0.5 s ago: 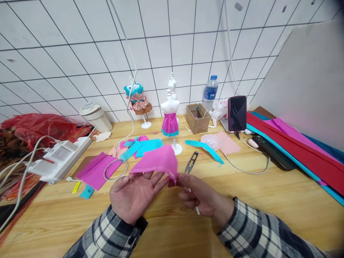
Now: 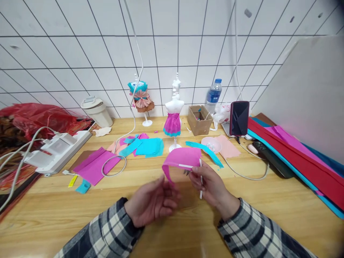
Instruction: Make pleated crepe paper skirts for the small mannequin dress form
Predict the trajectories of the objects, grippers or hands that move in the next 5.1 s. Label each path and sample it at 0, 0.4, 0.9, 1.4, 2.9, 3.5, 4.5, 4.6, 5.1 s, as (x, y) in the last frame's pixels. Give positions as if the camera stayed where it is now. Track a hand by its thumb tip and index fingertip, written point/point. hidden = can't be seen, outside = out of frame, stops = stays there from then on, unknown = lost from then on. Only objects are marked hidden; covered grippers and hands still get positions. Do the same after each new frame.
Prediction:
magenta crepe paper piece with taped edge: (182, 158) (191, 160) (172, 189) (168, 183) (164, 166) (164, 167) (173, 170) (174, 167) (169, 169)
thin white tape backing strip: (201, 189) (204, 183) (206, 202) (201, 200) (188, 187) (186, 193) (188, 193) (189, 191) (189, 187)
left hand: (164, 174)/(176, 183) (170, 187)/(171, 180) (172, 206)/(180, 194) (171, 183)/(169, 175) (171, 178)/(176, 175) (175, 178)/(177, 180) (175, 180)/(176, 180) (174, 180)/(176, 180) (177, 182)/(177, 182)
right hand: (191, 169)/(193, 169) (198, 171)/(200, 170) (184, 194)/(183, 193) (180, 175)/(181, 178) (179, 176)/(177, 177) (178, 180)/(176, 179) (179, 180)/(177, 180) stops

